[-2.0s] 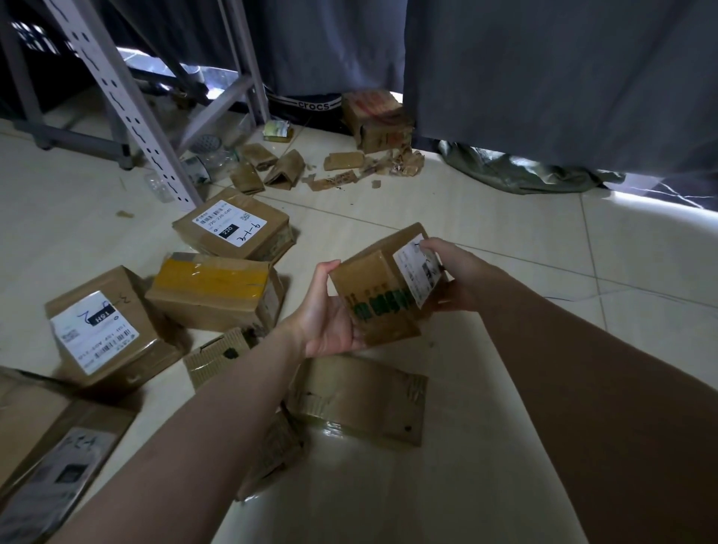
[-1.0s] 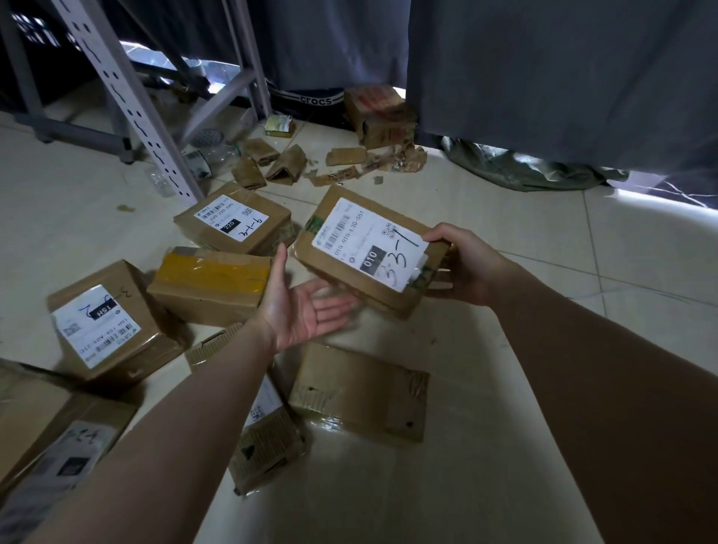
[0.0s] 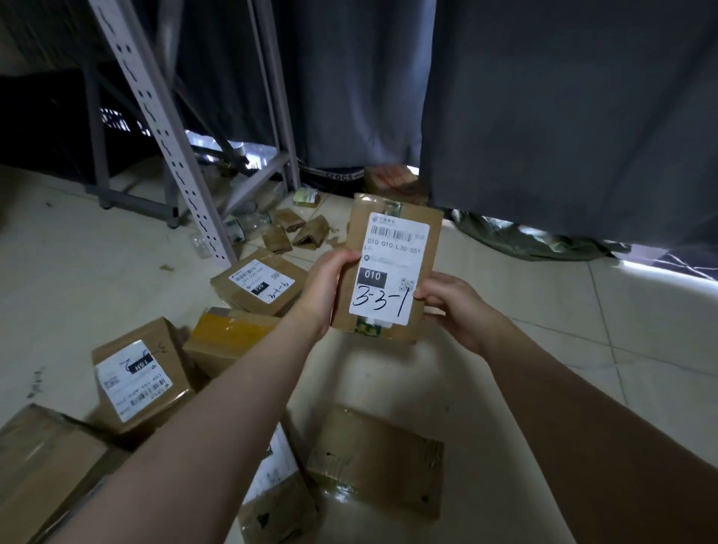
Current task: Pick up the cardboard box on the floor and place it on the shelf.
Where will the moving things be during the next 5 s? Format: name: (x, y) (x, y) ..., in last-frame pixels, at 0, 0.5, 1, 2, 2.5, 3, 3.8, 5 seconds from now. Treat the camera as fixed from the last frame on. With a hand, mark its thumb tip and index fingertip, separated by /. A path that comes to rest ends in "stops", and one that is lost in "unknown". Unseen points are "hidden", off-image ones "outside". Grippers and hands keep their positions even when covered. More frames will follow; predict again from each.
cardboard box with green tape, marked 3-3-1: (387, 267) (526, 24) outside outside outside outside hidden hidden
left hand: (365, 254)/(369, 262) outside unknown
right hand: (411, 294)/(401, 281) (560, 60)/(540, 57) unknown

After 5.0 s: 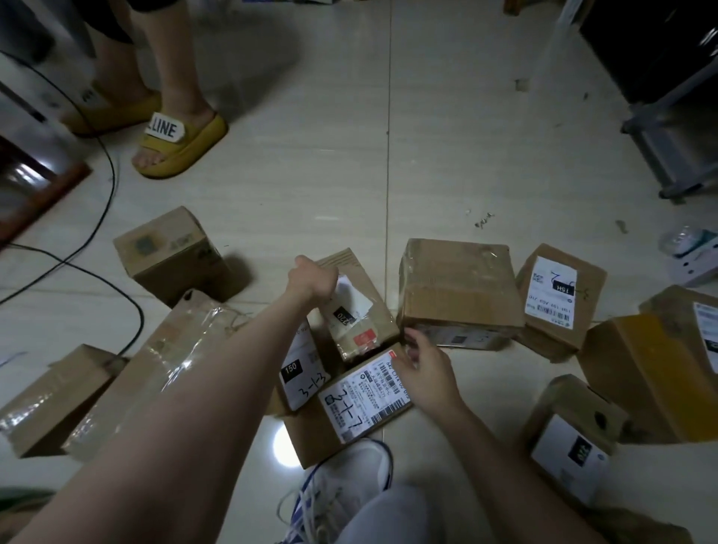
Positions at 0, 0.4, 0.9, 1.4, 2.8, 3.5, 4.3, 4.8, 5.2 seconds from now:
taped cardboard box, marked 3-1-8: (355, 306) (376, 314) (459, 309) (637, 293) hidden hidden hidden hidden hidden
left hand: (331, 270)/(310, 269) (350, 285)/(358, 298) (423, 261)/(419, 286) (539, 216)/(502, 241) unknown
right hand: (392, 355)/(403, 330) (401, 331)/(410, 330) (447, 300)/(483, 303) (603, 316)/(577, 307) unknown

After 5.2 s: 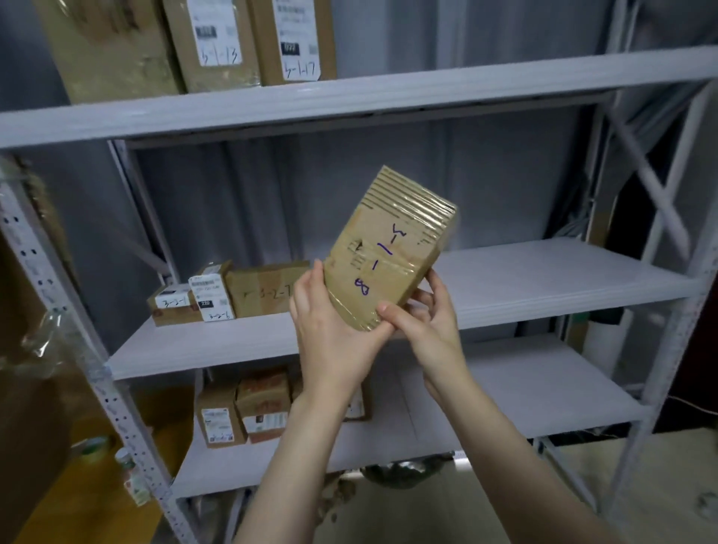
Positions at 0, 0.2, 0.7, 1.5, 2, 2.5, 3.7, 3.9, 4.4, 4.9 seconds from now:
taped cardboard box, marked 3-1-8: (388, 247) (423, 185) (469, 66) outside outside (408, 12) (394, 25) (390, 26) (389, 30) (383, 31)
left hand: (396, 309)/(319, 257) (424, 248)/(349, 199) (466, 158)/(395, 95) (453, 36)/outside (425, 47)/(407, 52) (385, 54)/(366, 66) (369, 58)/(360, 79) (369, 62)/(360, 79) (369, 63)/(356, 69) (371, 70)/(357, 80)
right hand: (379, 307)/(416, 261) (403, 246)/(429, 209) (455, 119)/(462, 99) outside (431, 40)/(450, 4) (398, 57)/(416, 24) (404, 67)/(402, 65) (401, 70)/(399, 65) (397, 74)/(401, 73) (396, 74)/(388, 67)

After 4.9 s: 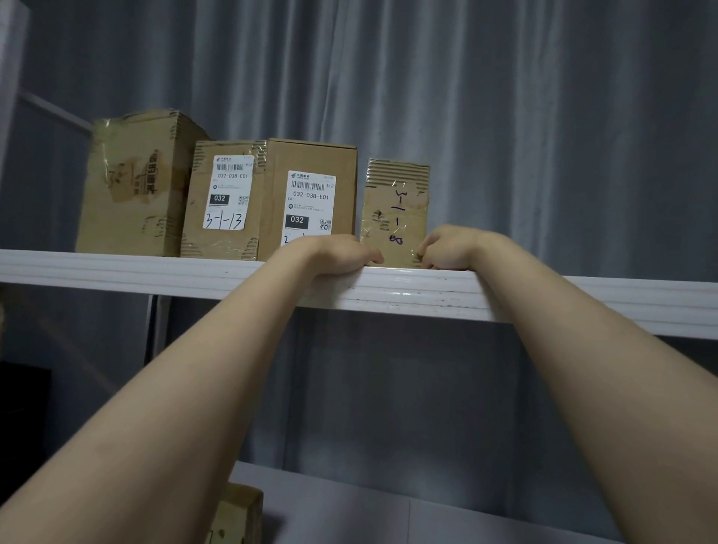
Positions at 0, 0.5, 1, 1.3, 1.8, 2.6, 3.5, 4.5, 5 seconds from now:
taped cardboard box, marked 3-1-8: (395, 213) (391, 214) (388, 213) (391, 213) (398, 213) (378, 204) hidden hidden hidden
left hand: (382, 255)/(370, 263) (392, 259)/(371, 269) (392, 255)/(367, 259) (398, 252)/(369, 259) (382, 237)/(355, 257) (164, 349)/(154, 274) unknown
right hand: (425, 262)/(421, 252) (422, 262)/(416, 259) (417, 261)/(413, 261) (415, 242)/(415, 249) (426, 219)/(415, 226) (223, 324)/(225, 307) unknown

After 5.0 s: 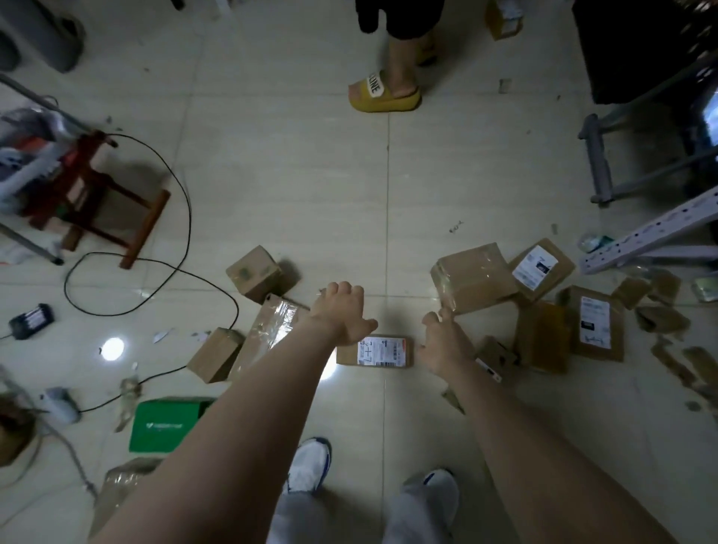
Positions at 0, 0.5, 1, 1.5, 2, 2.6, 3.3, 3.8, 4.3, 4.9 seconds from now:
narrow cardboard box with red-and-white label, marked 3-1-7: (374, 351) (375, 352) (393, 339) (623, 170) hidden hidden hidden hidden hidden hidden
left hand: (377, 318)/(355, 289) (358, 340)/(343, 343) (357, 316)/(355, 324) (474, 115)/(451, 167) unknown
right hand: (418, 342)/(427, 321) (398, 342)/(398, 346) (433, 330)/(421, 344) outside unknown

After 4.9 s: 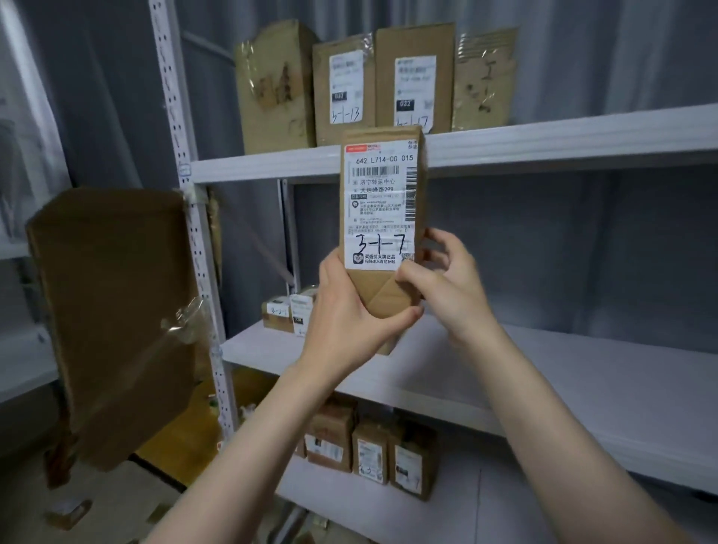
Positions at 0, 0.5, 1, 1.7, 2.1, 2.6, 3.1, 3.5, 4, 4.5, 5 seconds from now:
narrow cardboard box with red-and-white label, marked 3-1-7: (383, 219) (428, 139) (474, 16) (528, 27) (528, 47) (540, 58) (558, 53) (558, 59) (556, 61) (544, 65) (540, 65)
left hand: (421, 306)/(360, 240) (470, 220)/(414, 162) (504, 114)/(443, 66) (540, 110)/(484, 88) (547, 106)/(505, 95) (537, 113)/(502, 112) (547, 116)/(533, 119) (536, 106)/(532, 115) (539, 113)/(535, 130) (535, 119)/(538, 133) (529, 124)/(538, 126)
right hand: (397, 268)/(414, 230) (445, 187)/(462, 147) (484, 70)/(504, 40) (511, 69)/(560, 35) (512, 75)/(563, 55) (545, 93)/(572, 88) (547, 84)/(588, 75) (548, 95)/(569, 89) (547, 97)/(590, 77) (541, 102)/(552, 97) (519, 100)/(537, 97)

